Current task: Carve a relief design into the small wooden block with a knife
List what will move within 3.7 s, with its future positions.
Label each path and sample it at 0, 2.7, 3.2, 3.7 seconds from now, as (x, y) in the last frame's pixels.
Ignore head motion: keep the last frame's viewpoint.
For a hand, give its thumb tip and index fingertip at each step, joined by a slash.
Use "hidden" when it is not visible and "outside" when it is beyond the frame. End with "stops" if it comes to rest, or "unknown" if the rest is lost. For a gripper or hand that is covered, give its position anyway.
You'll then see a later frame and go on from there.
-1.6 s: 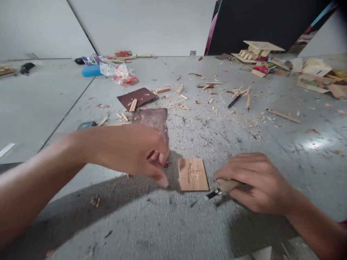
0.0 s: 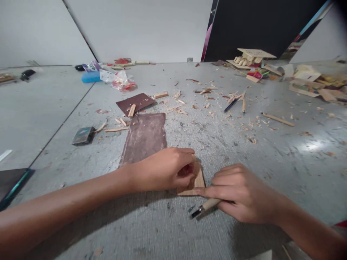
wooden-handled carving knife: (214, 203) (241, 183) (240, 183) (244, 166)
right hand: (213, 194)/(194, 194) (231, 175)/(236, 187) (231, 176)/(235, 185) (234, 162)/(238, 172)

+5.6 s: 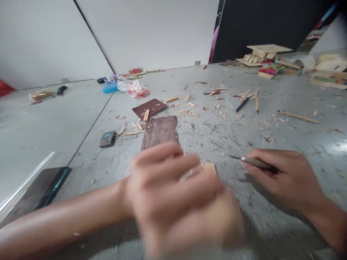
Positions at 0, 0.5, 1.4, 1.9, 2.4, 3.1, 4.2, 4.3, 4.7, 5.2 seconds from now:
small square wooden block: (208, 170) (207, 179) (204, 183) stops
wooden-handled carving knife: (256, 162) (268, 170) (236, 178) (232, 176) (229, 178) (226, 178) (228, 172) (229, 172) (228, 173) (226, 178)
right hand: (244, 161)/(254, 172) (254, 165)/(260, 177) (230, 177)/(232, 181) (223, 175)/(243, 185) (225, 181)/(231, 181) (218, 176)/(222, 182) (218, 173)/(232, 184) (218, 174)/(233, 185) (217, 173)/(234, 185) (223, 179)/(234, 191)

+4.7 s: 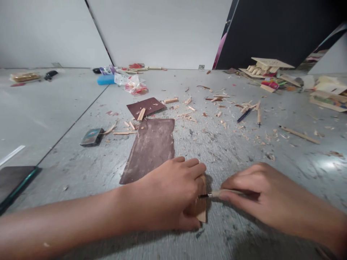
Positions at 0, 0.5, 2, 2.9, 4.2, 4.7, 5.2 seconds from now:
small square wooden block: (198, 204) (199, 205) (197, 201) (209, 170) (196, 203) stops
wooden-handled carving knife: (227, 193) (225, 199) (223, 204) (270, 153) (231, 195) (227, 196) (223, 198)
left hand: (200, 221)/(194, 202) (198, 216)/(191, 203) (199, 211)/(192, 200) (208, 197)/(209, 159) (192, 216)/(191, 197) (192, 216)/(196, 200) (192, 215)/(192, 202)
right hand: (215, 193)/(232, 208) (222, 202)/(232, 216) (217, 207)/(222, 208) (263, 151)/(259, 159) (230, 195)/(229, 193) (230, 195)/(231, 198) (230, 203)/(237, 221)

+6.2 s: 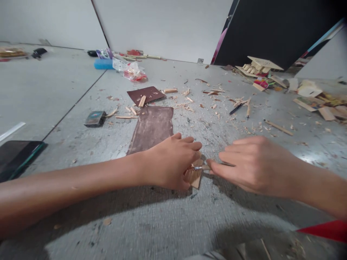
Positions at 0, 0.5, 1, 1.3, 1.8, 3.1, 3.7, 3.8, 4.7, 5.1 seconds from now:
small square wooden block: (193, 175) (193, 175) (194, 174) (193, 174) (191, 174) (210, 146) (216, 161) (217, 162) (214, 164) (213, 165)
wooden-handled carving knife: (216, 165) (213, 165) (211, 165) (210, 165) (216, 168) (261, 121) (258, 130) (258, 130) (255, 133) (256, 133)
left hand: (188, 183)/(189, 171) (188, 185)/(190, 170) (189, 182)/(189, 172) (189, 183)/(188, 172) (188, 181)/(192, 171) (209, 164)/(213, 127) (220, 179)/(229, 137) (219, 180)/(229, 138) (216, 182)/(222, 145) (216, 184)/(221, 147)
right hand: (217, 165)/(222, 170) (219, 162)/(225, 168) (212, 163)/(224, 170) (211, 165)/(221, 170) (208, 170)/(211, 172) (260, 125)/(258, 123) (251, 134)/(254, 125) (250, 134)/(253, 126) (250, 136)/(251, 130) (250, 135)/(251, 129)

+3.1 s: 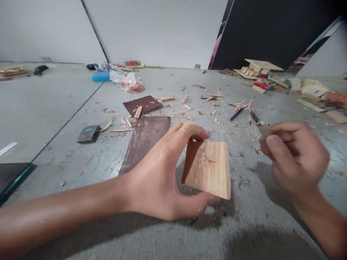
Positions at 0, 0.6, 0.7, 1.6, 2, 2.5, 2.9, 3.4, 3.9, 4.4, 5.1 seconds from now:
small square wooden block: (208, 168) (215, 189) (216, 190) (213, 190) (212, 190) (211, 188) (198, 181) (192, 196) (196, 200) (198, 197) (199, 189)
wooden-handled carving knife: (265, 131) (262, 142) (263, 143) (259, 146) (260, 146) (262, 146) (256, 156) (230, 180) (226, 185) (225, 184) (255, 148)
left hand: (208, 190)/(210, 145) (221, 212)/(228, 160) (220, 212)/(228, 161) (217, 213)/(221, 166) (217, 215)/(221, 168) (215, 213)/(218, 168) (209, 203)/(198, 173) (200, 219)/(194, 178) (197, 212)/(199, 193) (191, 206)/(204, 193) (198, 203)/(195, 184)
right hand: (264, 136)/(261, 133) (255, 146)/(258, 137) (254, 147)/(257, 137) (254, 150)/(254, 142) (254, 148)/(254, 141) (259, 150)/(259, 141) (251, 156)/(247, 152) (232, 179)/(225, 180) (229, 183)/(222, 186) (229, 182)/(226, 187) (248, 150)/(247, 149)

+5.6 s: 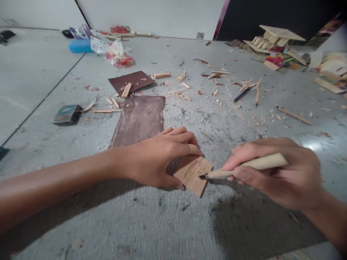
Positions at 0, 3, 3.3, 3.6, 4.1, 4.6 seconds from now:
wooden-handled carving knife: (244, 168) hidden (202, 176) (202, 173) (217, 173) (225, 167)
left hand: (182, 186)/(202, 160) (185, 186)/(197, 168) (184, 188)/(196, 167) (183, 191)/(193, 168) (184, 187)/(195, 168) (182, 185)/(188, 169)

